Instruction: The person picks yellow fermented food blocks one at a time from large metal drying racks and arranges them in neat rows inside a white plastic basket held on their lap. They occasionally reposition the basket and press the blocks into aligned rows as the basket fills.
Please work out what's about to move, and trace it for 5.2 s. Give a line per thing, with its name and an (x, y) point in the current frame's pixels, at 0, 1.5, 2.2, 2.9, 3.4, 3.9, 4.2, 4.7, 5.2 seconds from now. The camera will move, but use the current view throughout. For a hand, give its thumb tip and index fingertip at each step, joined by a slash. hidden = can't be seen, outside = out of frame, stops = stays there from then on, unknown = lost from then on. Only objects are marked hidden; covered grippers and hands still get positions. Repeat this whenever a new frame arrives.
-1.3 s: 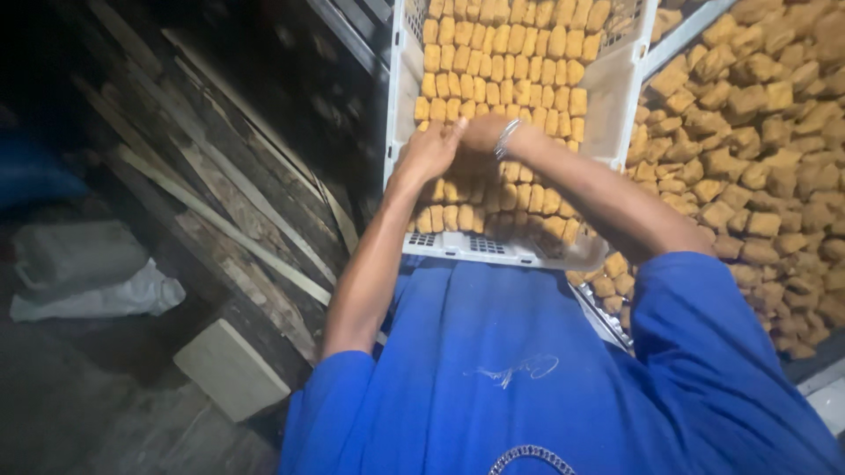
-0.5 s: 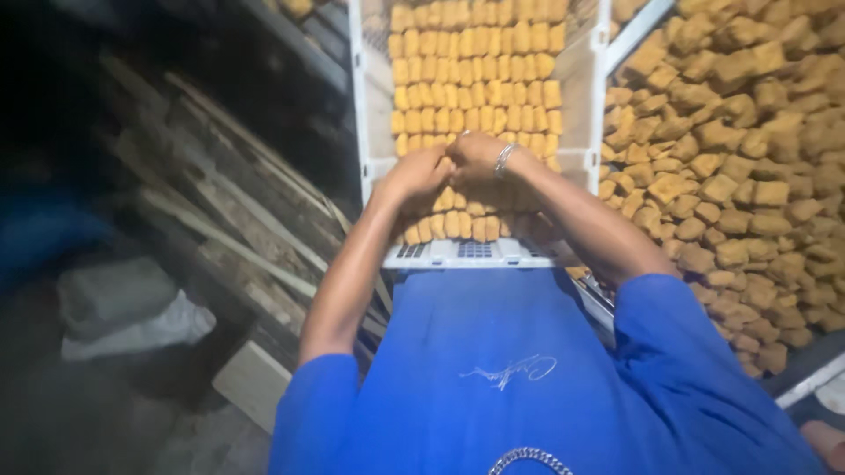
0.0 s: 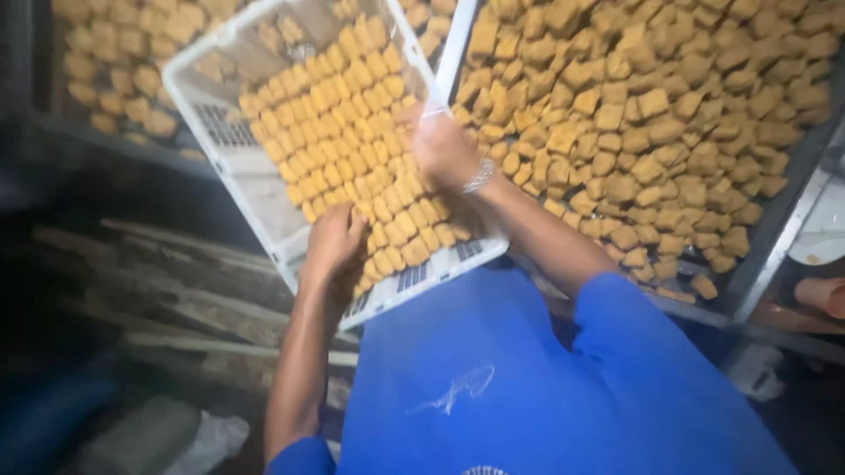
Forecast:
bunch of yellow food blocks: hidden (565, 182) (591, 140) (575, 120) (535, 127) (546, 155) (543, 145) (561, 140) (524, 135)
left hand: (364, 217)/(353, 203) (258, 205)/(250, 194) (261, 207)/(255, 196) stops
right hand: (414, 138)/(411, 133) (556, 193)/(569, 178) (573, 145)/(596, 132) (551, 131)/(580, 108) (507, 148)/(526, 113) (519, 178)/(541, 148) (527, 163)/(548, 129) (550, 166)/(557, 126) (522, 157)/(524, 122)

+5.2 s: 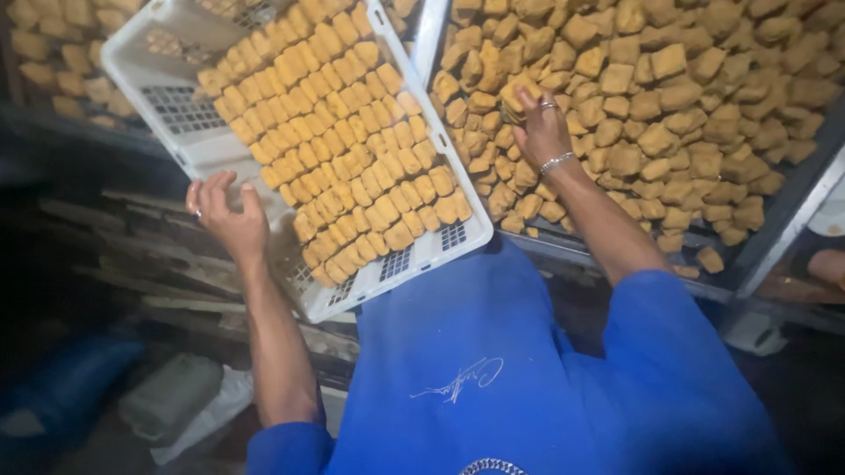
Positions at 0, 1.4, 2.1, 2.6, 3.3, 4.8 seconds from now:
bunch of yellow food blocks: (520, 96) (379, 118) (375, 128) (388, 140) stops
left hand: (246, 189)/(236, 180) (356, 126)/(362, 117) (366, 143)/(355, 131) (359, 153)/(348, 140) (356, 166)/(340, 154) (356, 160)/(340, 149)
right hand: (519, 121)/(520, 83) (406, 114)/(373, 101) (377, 143)/(379, 121) (362, 106)/(349, 76) outside (518, 18)/outside

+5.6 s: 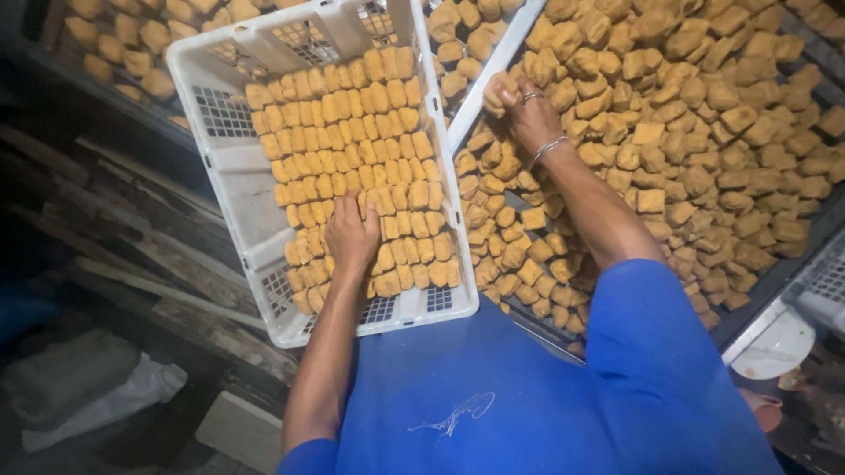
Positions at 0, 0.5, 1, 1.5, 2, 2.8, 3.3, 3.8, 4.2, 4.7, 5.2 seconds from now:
bunch of yellow food blocks: (502, 90) (503, 76) (576, 71) (530, 46) (429, 53) (311, 197) (309, 208) (319, 202) stops
bunch of yellow food blocks: hidden hidden hidden hidden hidden hidden hidden hidden outside (634, 67) (632, 28)
left hand: (370, 206)/(357, 189) (369, 206)/(356, 188) (371, 205)/(358, 189) (369, 204)/(359, 186) (293, 175)/(290, 159) (320, 174)/(322, 178) (313, 214)/(317, 198) (297, 219)/(293, 204) (246, 202)/(211, 182) (240, 207)/(210, 192) (237, 210)/(208, 197)
right hand: (500, 98)/(509, 84) (504, 89)/(519, 64) (548, 71)/(626, 46) (510, 80)/(528, 23) (427, 111)/(449, 41) (347, 187)/(347, 181) (333, 211)/(330, 197) (534, 48)/(526, 33) (648, 12)/outside (615, 76)/(642, 59) (606, 42)/(651, 17)

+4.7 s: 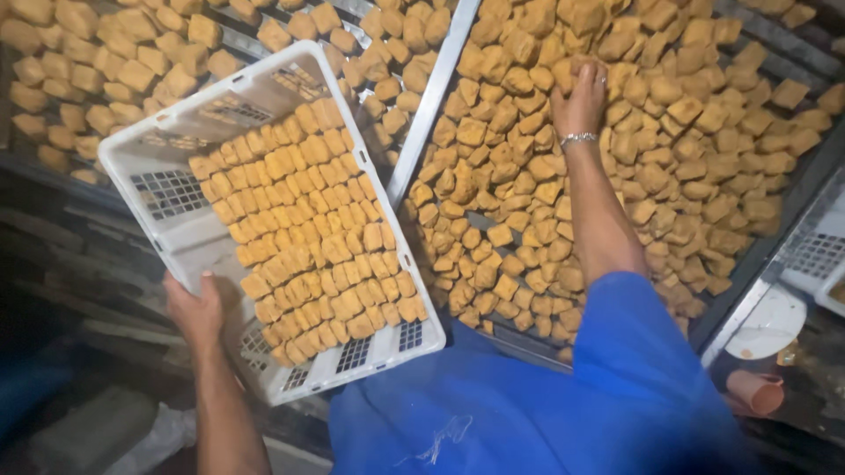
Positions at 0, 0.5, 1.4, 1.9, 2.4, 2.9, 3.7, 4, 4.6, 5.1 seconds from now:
bunch of yellow food blocks: (573, 71) (566, 32) (518, 76) (522, 73) (571, 55) (529, 61) (313, 204) (337, 194) (344, 215) (344, 215)
left hand: (207, 271)/(176, 261) (205, 274)/(175, 266) (211, 269)/(182, 262) (211, 269)/(183, 262) (211, 271)/(182, 264) (215, 265)/(190, 261) (290, 207)/(285, 190) (329, 193)/(329, 178) (337, 225)/(322, 201) (327, 234)/(309, 211)
right hand: (557, 83)/(579, 64) (542, 50)/(582, 20) (505, 96)/(530, 52) (510, 97)/(537, 57) (542, 74)/(589, 30) (535, 91)/(534, 44) (362, 190)/(337, 178) (378, 190)/(345, 172) (340, 167)/(328, 150) (503, 100)/(522, 90)

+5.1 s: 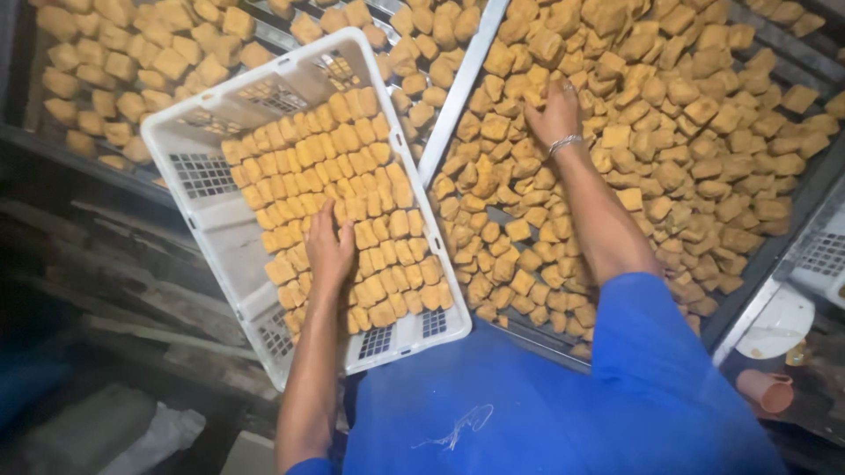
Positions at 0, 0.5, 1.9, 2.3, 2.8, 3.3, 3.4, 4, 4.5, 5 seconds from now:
bunch of yellow food blocks: (539, 92) (540, 37) (482, 118) (463, 157) (455, 151) (558, 80) (565, 71) (265, 169) (297, 204) (302, 228)
left hand: (349, 224)/(331, 201) (344, 226)/(327, 204) (349, 220)/(329, 198) (348, 220)/(328, 197) (344, 218)/(326, 195) (350, 214)/(327, 192) (351, 212)/(326, 188) (223, 187)/(217, 171) (277, 168)/(286, 188) (299, 236)/(304, 216)
right hand: (524, 98)/(543, 89) (537, 52)/(544, 28) (485, 136)/(477, 105) (449, 173)/(456, 141) (455, 165)/(453, 132) (555, 119)/(555, 57) (550, 113)/(565, 48) (316, 183)/(261, 157) (316, 211)/(305, 197) (314, 231)/(308, 226)

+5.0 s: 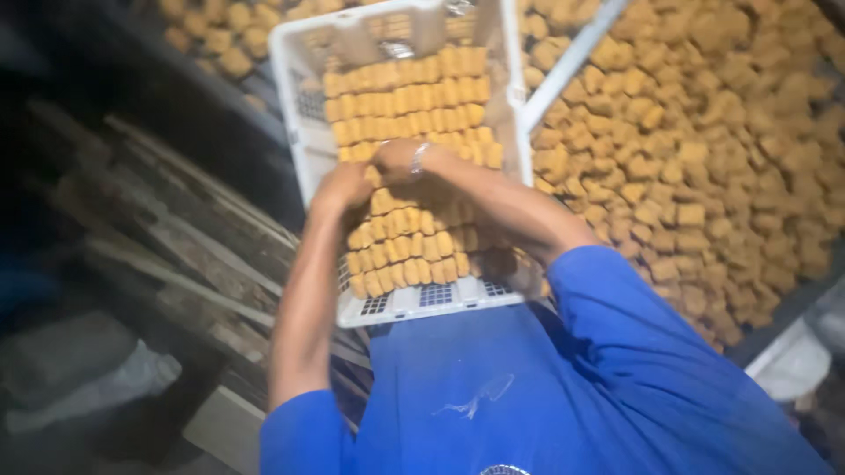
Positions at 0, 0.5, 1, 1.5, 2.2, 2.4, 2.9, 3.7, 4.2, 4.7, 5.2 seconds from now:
bunch of yellow food blocks: hidden hidden (675, 161) (627, 192) (602, 170) (595, 161) (631, 154) (600, 148) (517, 152) (615, 116) (644, 113)
left hand: (370, 182)/(375, 166) (324, 148)/(318, 124) (305, 152)/(297, 134) (301, 152)/(297, 137) (300, 153)/(295, 140) (301, 153)/(297, 140) (303, 154)/(299, 141) (307, 155)/(302, 142) (307, 152)/(302, 139) (312, 155)/(306, 142) (324, 151)/(316, 137)
right hand: (382, 182)/(374, 177) (606, 125)/(603, 111) (646, 171)/(670, 163) (616, 193)/(635, 185) (587, 180)/(609, 172) (573, 162)/(603, 154) (603, 158)/(633, 147) (576, 160)/(607, 134) (526, 177)/(514, 149) (588, 120)/(636, 101) (612, 121)/(679, 102)

